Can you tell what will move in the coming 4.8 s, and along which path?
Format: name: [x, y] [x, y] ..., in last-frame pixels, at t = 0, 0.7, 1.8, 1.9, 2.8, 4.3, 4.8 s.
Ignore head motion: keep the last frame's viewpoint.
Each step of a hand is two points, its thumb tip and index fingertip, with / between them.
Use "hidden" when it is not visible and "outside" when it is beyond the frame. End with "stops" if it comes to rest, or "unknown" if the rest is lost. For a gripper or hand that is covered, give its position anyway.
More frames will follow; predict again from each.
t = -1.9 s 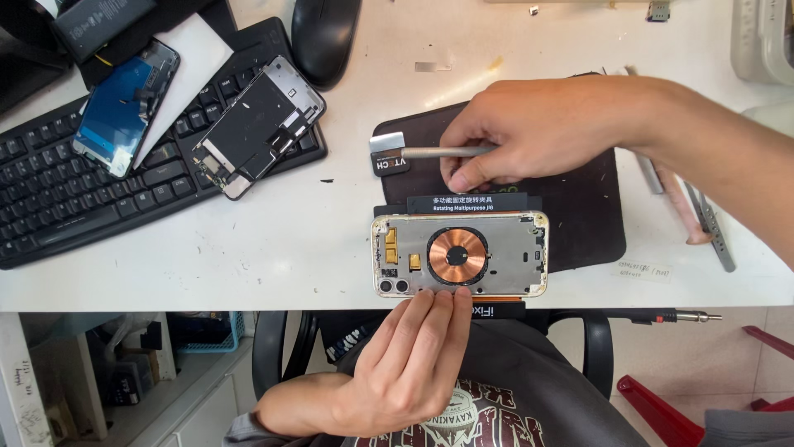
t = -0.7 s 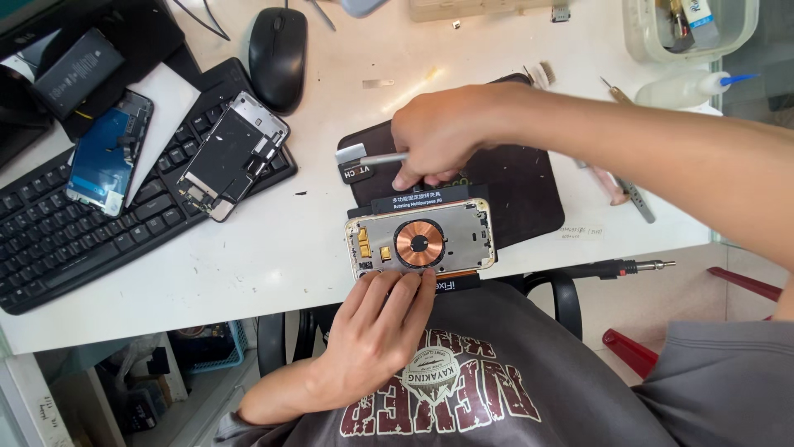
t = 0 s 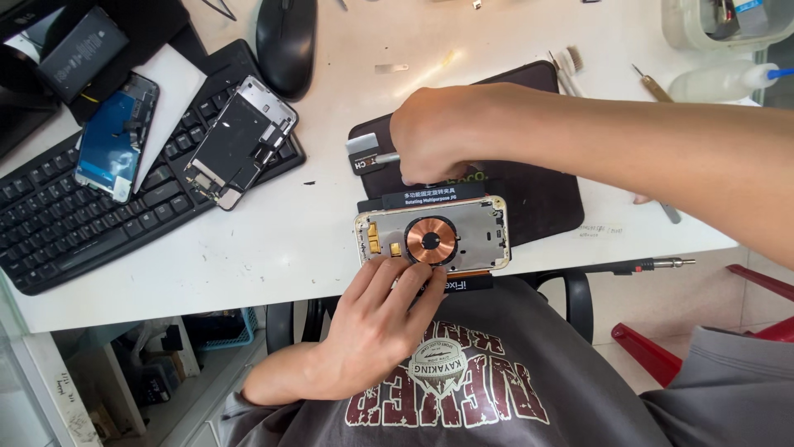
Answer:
silver craft knife: [397, 158] [440, 162] [423, 151] [425, 150] [465, 229] [498, 232] [499, 236]
phone housing with copper coil: [433, 240] [443, 248] [439, 242] [439, 243] [452, 243] [443, 242] [442, 241]
black rotating phone jig: [437, 240] [446, 250] [442, 244] [443, 245] [455, 243] [446, 241] [445, 241]
left hand: [416, 312]/[435, 270] [439, 306]/[432, 280] [446, 303]/[361, 229] [447, 301]/[358, 231] [417, 293]/[382, 218] [425, 317]/[381, 210] [411, 318]/[382, 204]
right hand: [466, 167]/[470, 161] [427, 193]/[452, 175] [416, 183]/[460, 157] [419, 180]/[468, 167] [493, 242]/[458, 214] [528, 257]/[486, 220] [542, 270]/[498, 228]

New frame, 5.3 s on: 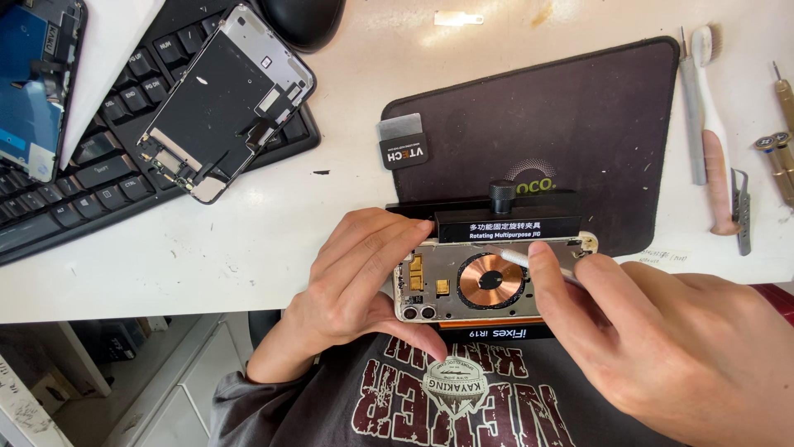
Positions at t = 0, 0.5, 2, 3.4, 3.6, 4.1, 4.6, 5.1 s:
silver craft knife: [546, 267] [546, 268] [539, 269] [579, 282] [588, 282] [567, 272] [552, 267] [572, 283]
phone housing with copper coil: [494, 279] [494, 281] [491, 281] [510, 290] [513, 291] [507, 287] [503, 285] [502, 283]
black rotating phone jig: [498, 279] [498, 281] [495, 281] [514, 292] [518, 291] [511, 289] [505, 287] [506, 284]
left hand: [440, 366]/[420, 228] [440, 369]/[420, 228] [438, 366]/[421, 229] [498, 270]/[463, 242] [504, 268]/[476, 227] [439, 269]/[428, 242] [446, 293]/[460, 256] [452, 282]/[452, 246]
right hand: [578, 314]/[552, 258] [572, 311]/[551, 260] [575, 311]/[534, 254] [590, 306]/[572, 264] [586, 303]/[574, 260] [575, 299]/[557, 253] [582, 285]/[544, 253] [581, 302]/[568, 267]

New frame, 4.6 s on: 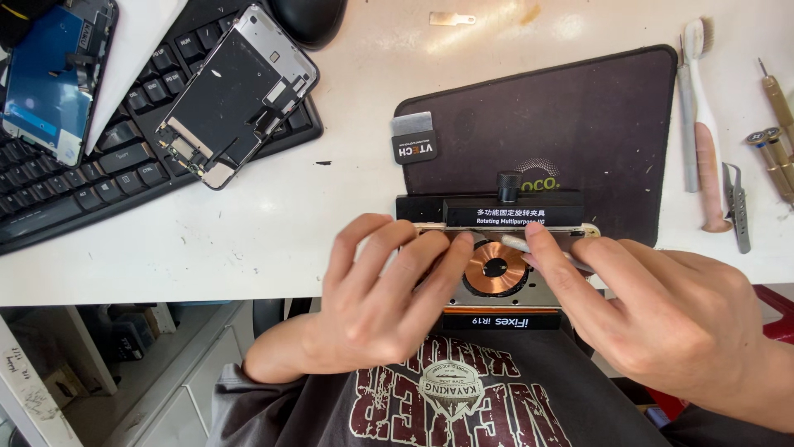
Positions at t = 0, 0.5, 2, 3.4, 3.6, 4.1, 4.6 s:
silver craft knife: [550, 253] [569, 269] [555, 254] [550, 249] [545, 253] [549, 254] [542, 256]
left hand: [445, 275]/[457, 236] [450, 263]/[449, 228] [446, 257]/[438, 239] [442, 259]/[462, 226] [439, 259]/[462, 227] [450, 253]/[465, 224] [456, 253]/[463, 227]
right hand: [579, 271]/[541, 238] [579, 288]/[565, 252] [567, 272]/[543, 230] [565, 270]/[536, 226] [569, 281]/[534, 227] [575, 278]/[539, 228] [572, 285]/[537, 228]

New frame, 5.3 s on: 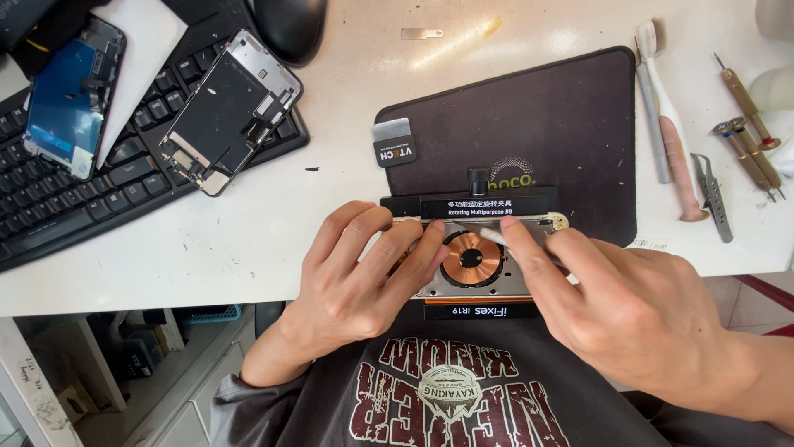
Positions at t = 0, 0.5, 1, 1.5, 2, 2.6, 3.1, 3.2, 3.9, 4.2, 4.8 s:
silver craft knife: [526, 250] [526, 247] [518, 250] [560, 259] [582, 260] [580, 255] [520, 250] [520, 249] [514, 253] [516, 251] [526, 255]
left hand: [440, 250]/[436, 225] [442, 253]/[438, 225] [442, 252]/[438, 227] [419, 244]/[430, 221] [420, 239]/[409, 236] [419, 267]/[423, 248] [431, 341]/[382, 235] [432, 340]/[391, 216] [424, 323]/[401, 214] [422, 321]/[401, 213] [424, 323]/[406, 219]
right hand: [557, 270]/[515, 221] [539, 262]/[513, 220] [531, 266]/[498, 225] [570, 278]/[547, 237] [587, 275]/[571, 241] [583, 265]/[566, 236] [546, 268]/[498, 232] [537, 268]/[494, 231] [558, 288]/[507, 242] [561, 284]/[510, 241] [573, 281]/[508, 236]

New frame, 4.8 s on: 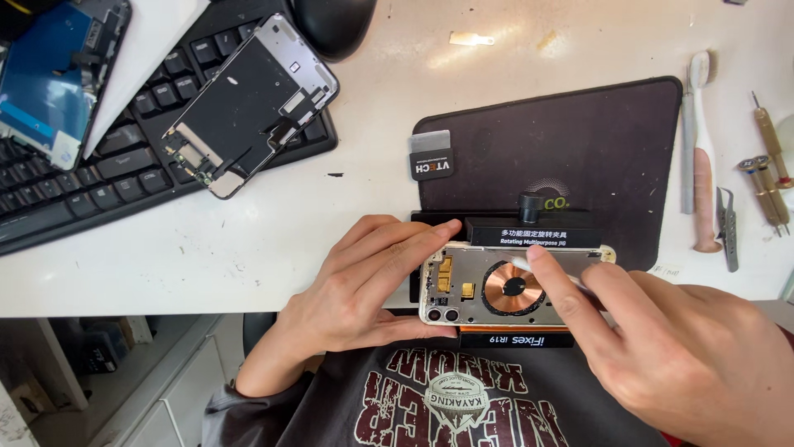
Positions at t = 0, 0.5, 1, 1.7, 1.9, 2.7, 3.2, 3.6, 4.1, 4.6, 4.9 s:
silver craft knife: [558, 276] [542, 273] [545, 275] [543, 273] [533, 271] [531, 271] [531, 271] [523, 267] [528, 269] [532, 270] [538, 272]
right hand: [604, 305]/[542, 255] [572, 298]/[527, 260] [582, 303]/[535, 260] [573, 302]/[529, 258] [565, 305]/[524, 258] [547, 300]/[515, 251] [565, 302]/[518, 256] [528, 290]/[503, 249] [544, 296]/[514, 252] [566, 288]/[514, 253] [564, 285]/[515, 247]

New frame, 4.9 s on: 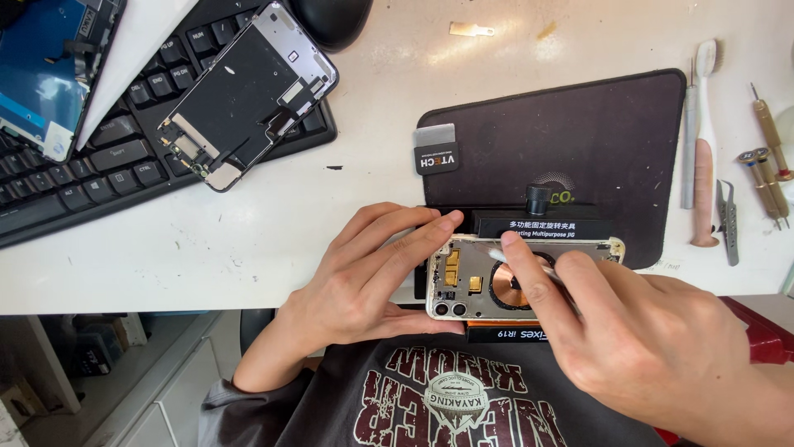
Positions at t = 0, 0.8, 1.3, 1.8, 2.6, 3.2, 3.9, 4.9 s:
silver craft knife: [540, 268] [562, 274] [548, 265] [543, 261] [529, 257] [579, 260] [603, 277] [621, 275]
left hand: [458, 339]/[449, 222] [461, 331]/[463, 240] [459, 338]/[437, 235] [461, 334]/[437, 236] [459, 334]/[438, 236] [451, 337]/[409, 278] [444, 370]/[377, 242] [417, 392]/[393, 233]
right hand: [565, 281]/[517, 243] [591, 292]/[545, 252] [559, 278]/[519, 246] [560, 280]/[520, 241] [518, 287]/[495, 243] [572, 273]/[547, 240] [597, 275]/[582, 251] [616, 272]/[603, 245]

